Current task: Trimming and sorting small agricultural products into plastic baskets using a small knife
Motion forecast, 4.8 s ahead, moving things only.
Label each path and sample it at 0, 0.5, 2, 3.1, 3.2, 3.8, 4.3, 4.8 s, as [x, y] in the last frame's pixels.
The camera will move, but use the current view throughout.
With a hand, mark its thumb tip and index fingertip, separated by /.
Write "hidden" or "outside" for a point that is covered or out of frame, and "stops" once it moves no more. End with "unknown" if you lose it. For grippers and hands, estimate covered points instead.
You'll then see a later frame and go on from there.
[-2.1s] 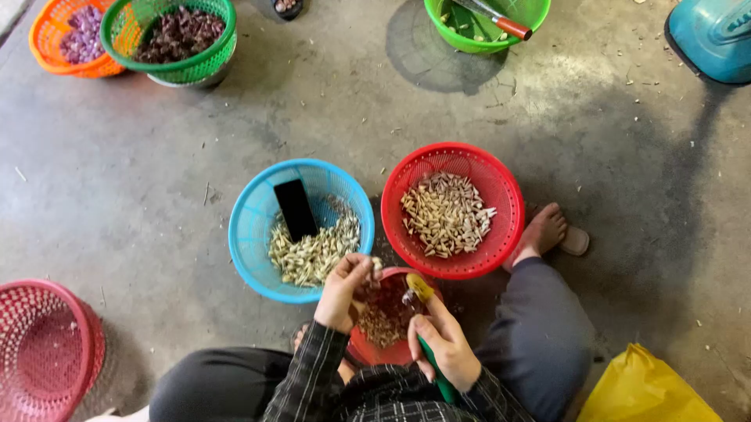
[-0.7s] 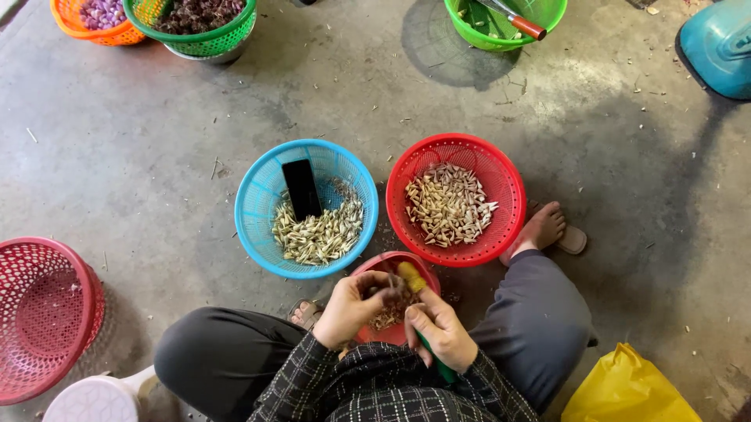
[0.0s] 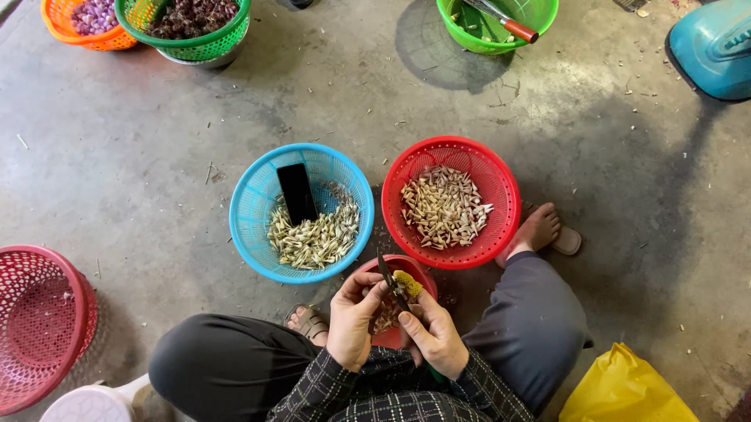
small green-handled knife: [407, 312] [410, 314] [413, 320] [407, 313] [410, 314] [422, 324] [418, 322] [416, 326]
left hand: [382, 288]/[381, 277] [386, 293]/[385, 285] [383, 292]/[389, 279] [387, 292]/[388, 281] [386, 294]/[388, 281] [385, 293]/[387, 281] [388, 293]/[397, 290] [389, 303]/[395, 300]
right hand: [403, 317]/[398, 281] [407, 314]/[401, 284] [409, 319]/[413, 270] [408, 320]/[410, 276] [409, 317]/[407, 284] [421, 306]/[414, 268] [419, 313]/[406, 278] [413, 319]/[403, 289]

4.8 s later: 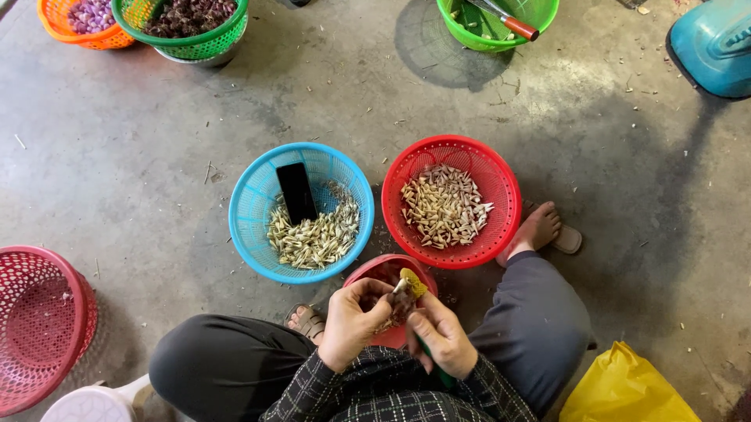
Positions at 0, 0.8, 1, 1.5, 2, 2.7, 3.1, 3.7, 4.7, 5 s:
small green-handled knife: [414, 325] [403, 315] [411, 323] [411, 316] [411, 319] [413, 322] [402, 312] [460, 306] [466, 303] [466, 303]
left hand: [388, 302]/[394, 298] [387, 303]/[385, 295] [387, 300]/[389, 293] [388, 298]/[390, 292] [386, 297]/[388, 290] [383, 292]/[384, 281] [377, 283]/[384, 274] [391, 274]/[396, 271] [377, 266]/[376, 263] [386, 263]/[386, 259]
right hand: [412, 317]/[401, 287] [405, 321]/[400, 283] [412, 316]/[399, 287] [410, 317]/[406, 281] [413, 317]/[405, 278] [411, 317]/[405, 275] [401, 320]/[389, 302] [460, 305]/[454, 268] [464, 309]/[458, 277] [465, 308]/[460, 276]

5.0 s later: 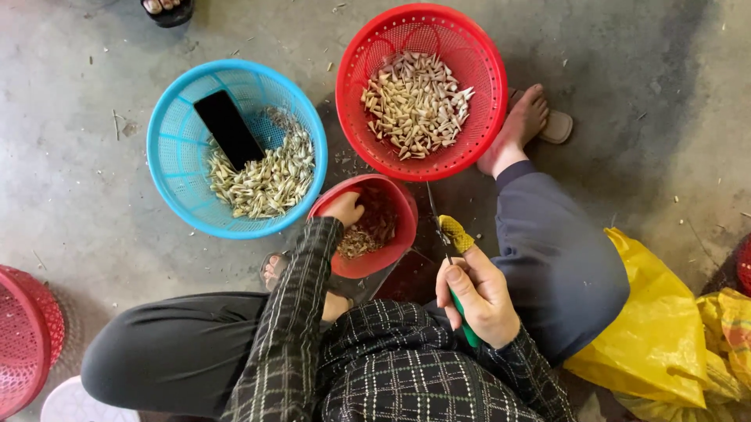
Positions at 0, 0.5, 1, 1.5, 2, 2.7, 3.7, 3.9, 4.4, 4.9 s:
small green-handled knife: [449, 263] [453, 263] [446, 289] [429, 305] [424, 304] [419, 294] [435, 302] [422, 287] [408, 294] [412, 294]
small garlic clove: hidden hidden hidden [391, 265] [389, 267] [393, 273] [413, 251] [402, 248] [395, 250] [397, 254]
left hand: [360, 209]/[359, 203] [373, 230]/[372, 231] [385, 234]/[376, 229] [382, 271]/[386, 264] [378, 291]/[381, 284] [391, 293]/[393, 275] [403, 267]/[416, 239] [396, 279]/[411, 239] [381, 255]/[384, 245] [386, 261]/[387, 253]
right hand: [449, 270]/[439, 230] [451, 272]/[444, 231] [440, 280]/[434, 233] [433, 296]/[406, 265] [423, 299]/[404, 264] [419, 302]/[407, 264] [434, 295]/[414, 264] [419, 297]/[409, 259] [404, 304]/[408, 246] [409, 303]/[410, 249]

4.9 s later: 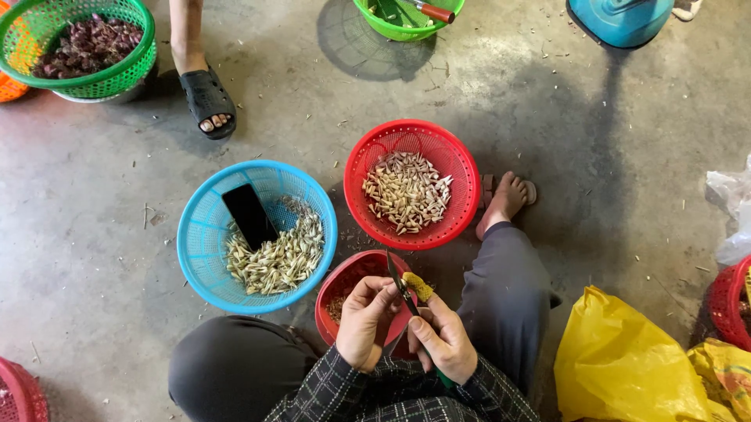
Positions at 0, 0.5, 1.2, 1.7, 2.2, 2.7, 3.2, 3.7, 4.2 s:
small green-handled knife: [414, 314] [429, 322] [428, 321] [413, 317] [424, 323] [430, 319] stops
right hand: [412, 321]/[408, 279] [426, 309]/[420, 273] [432, 310]/[419, 286] [414, 324]/[421, 271] [420, 321]/[427, 270] [430, 312]/[423, 285] [432, 311]/[418, 281] [430, 313]/[423, 326] [433, 307]/[427, 313]

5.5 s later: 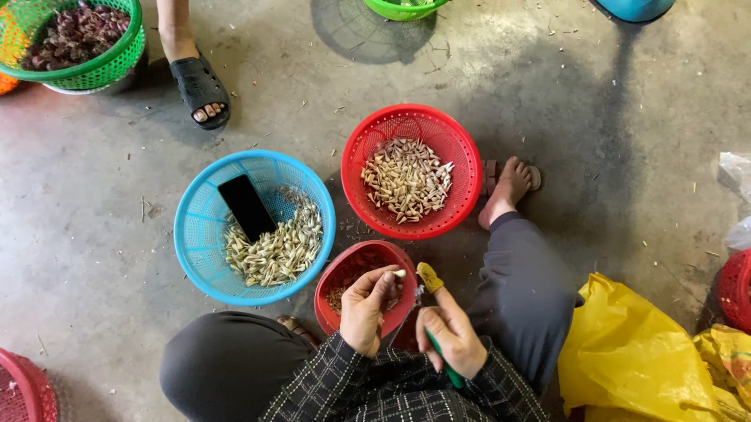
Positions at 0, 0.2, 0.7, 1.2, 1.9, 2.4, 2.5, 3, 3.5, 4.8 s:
small green-handled knife: [425, 321] [415, 310] [416, 312] [419, 315] [417, 311] [417, 312] [414, 312] [415, 310] [415, 309] [435, 319]
left hand: [386, 279]/[395, 269] [388, 283]/[401, 274] [392, 286]/[400, 275] [394, 291]/[398, 277] [391, 288]/[394, 275] [396, 291]/[393, 283] [395, 291]/[392, 283] [393, 292]/[392, 280] [386, 290]/[389, 279] [301, 225]/[299, 227]
right hand: [425, 314]/[419, 274] [414, 315]/[411, 277] [417, 320]/[421, 271] [418, 318]/[418, 271] [416, 316]/[406, 285] [416, 319]/[413, 275] [415, 318]/[408, 280] [416, 316]/[404, 297] [415, 314]/[403, 292] [438, 329]/[428, 327]

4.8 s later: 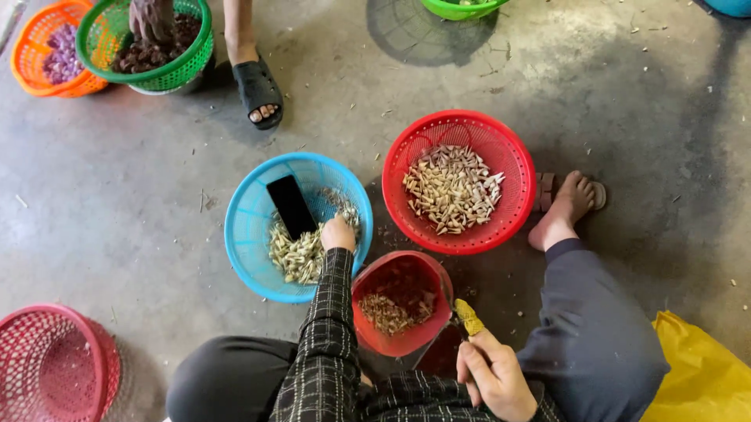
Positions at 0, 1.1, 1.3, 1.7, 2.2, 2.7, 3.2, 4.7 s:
small green-handled knife: [465, 340] [429, 352] [428, 343] [432, 342] [432, 342] [434, 345] [427, 339] [443, 340]
small garlic clove: hidden [402, 288] [405, 296] [408, 302] [408, 303] [408, 305] [407, 299] [415, 308]
left hand: [343, 224]/[341, 226] [388, 291]/[392, 282] [393, 302]/[397, 293] [398, 309]/[399, 298] [400, 311]/[399, 300] [401, 312]/[399, 302] [401, 308]/[399, 294] [387, 304]/[393, 295]
right hand: [467, 351]/[456, 347] [427, 345]/[418, 291] [429, 338]/[411, 301] [436, 339]/[416, 304] [436, 343]/[416, 303] [434, 342]/[418, 303] [426, 342]/[417, 299] [448, 330]/[425, 299]

